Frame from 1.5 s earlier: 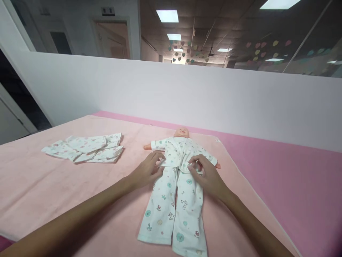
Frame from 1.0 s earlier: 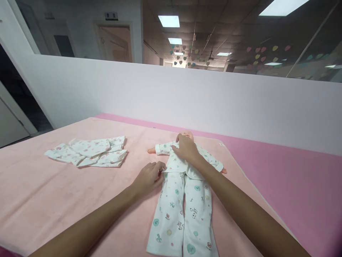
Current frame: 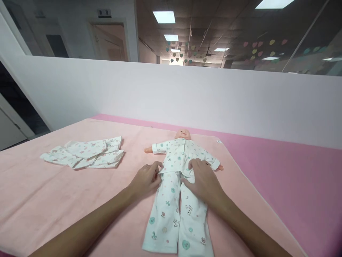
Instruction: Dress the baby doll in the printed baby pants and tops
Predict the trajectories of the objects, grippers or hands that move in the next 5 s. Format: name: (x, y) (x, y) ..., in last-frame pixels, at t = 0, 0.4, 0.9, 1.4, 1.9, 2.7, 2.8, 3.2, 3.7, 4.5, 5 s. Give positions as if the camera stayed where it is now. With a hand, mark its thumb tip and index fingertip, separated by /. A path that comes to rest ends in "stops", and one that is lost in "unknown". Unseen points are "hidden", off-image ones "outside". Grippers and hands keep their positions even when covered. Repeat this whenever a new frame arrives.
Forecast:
left hand: (157, 175)/(162, 169) (174, 177)/(171, 167) (180, 171)/(177, 171) (182, 156)/(182, 156) (185, 155)/(184, 157) (187, 158)/(184, 159) (187, 158)/(183, 158) stops
right hand: (186, 176)/(190, 171) (190, 157)/(192, 165) (187, 161)/(193, 168) (191, 155)/(191, 158) (187, 157)/(188, 155) (187, 158)/(188, 157) (187, 157)/(188, 157) (187, 157)/(188, 156) (185, 159)/(190, 159) (187, 156)/(189, 160) (187, 156)/(189, 161)

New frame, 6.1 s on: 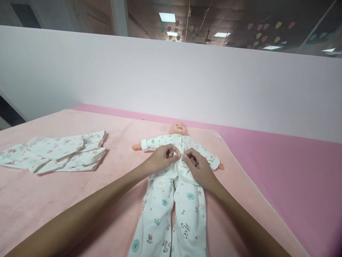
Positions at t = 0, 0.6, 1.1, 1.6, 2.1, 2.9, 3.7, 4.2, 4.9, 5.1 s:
left hand: (182, 156)/(179, 156) (181, 145)/(177, 145) (180, 145)/(180, 147) (180, 146)/(173, 148) (181, 144)/(178, 147) (181, 143)/(178, 147) (181, 143)/(176, 147) (180, 140)/(173, 146) (178, 135)/(179, 133) (180, 133)/(179, 135)
right hand: (183, 154)/(185, 161) (182, 140)/(190, 147) (184, 140)/(186, 146) (185, 142)/(187, 146) (185, 145)/(185, 146) (182, 146)/(184, 145) (182, 143)/(184, 147) (182, 142)/(185, 146) (187, 137)/(185, 134) (184, 135)/(183, 135)

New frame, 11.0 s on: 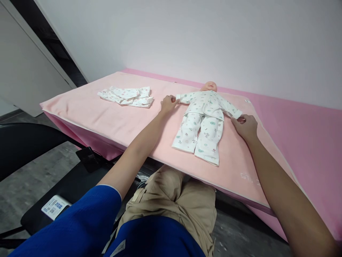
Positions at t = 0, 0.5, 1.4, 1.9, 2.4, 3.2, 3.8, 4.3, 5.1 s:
left hand: (180, 99)/(176, 101) (177, 101)/(176, 101) (213, 99)/(206, 100) (207, 102)/(203, 106) stops
right hand: (231, 120)/(236, 122) (234, 118)/(239, 122) (219, 103)/(222, 100) (206, 107)/(209, 108) (208, 104)/(209, 105) (207, 102)/(208, 106) (207, 104)/(208, 106) (207, 104)/(208, 107) (214, 97)/(217, 99)

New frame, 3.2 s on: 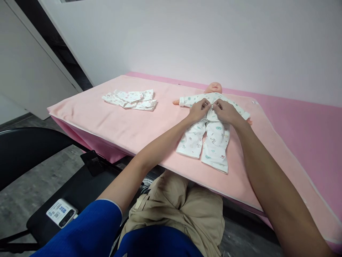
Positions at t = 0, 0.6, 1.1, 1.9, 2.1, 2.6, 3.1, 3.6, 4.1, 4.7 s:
right hand: (213, 105)/(214, 109) (213, 106)/(214, 109) (213, 106)/(214, 109) (221, 99)/(224, 101) (218, 96)/(220, 100) (217, 97)/(218, 99) (218, 98)/(220, 99) (219, 99)/(221, 99) (219, 97)/(219, 98) (216, 97)/(218, 99)

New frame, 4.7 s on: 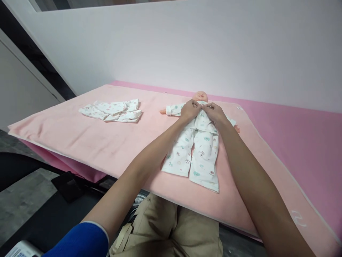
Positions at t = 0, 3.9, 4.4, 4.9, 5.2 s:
right hand: (200, 105)/(203, 107) (201, 102)/(203, 105) (203, 103)/(204, 104) (207, 103)/(209, 101) (203, 131)/(208, 124)

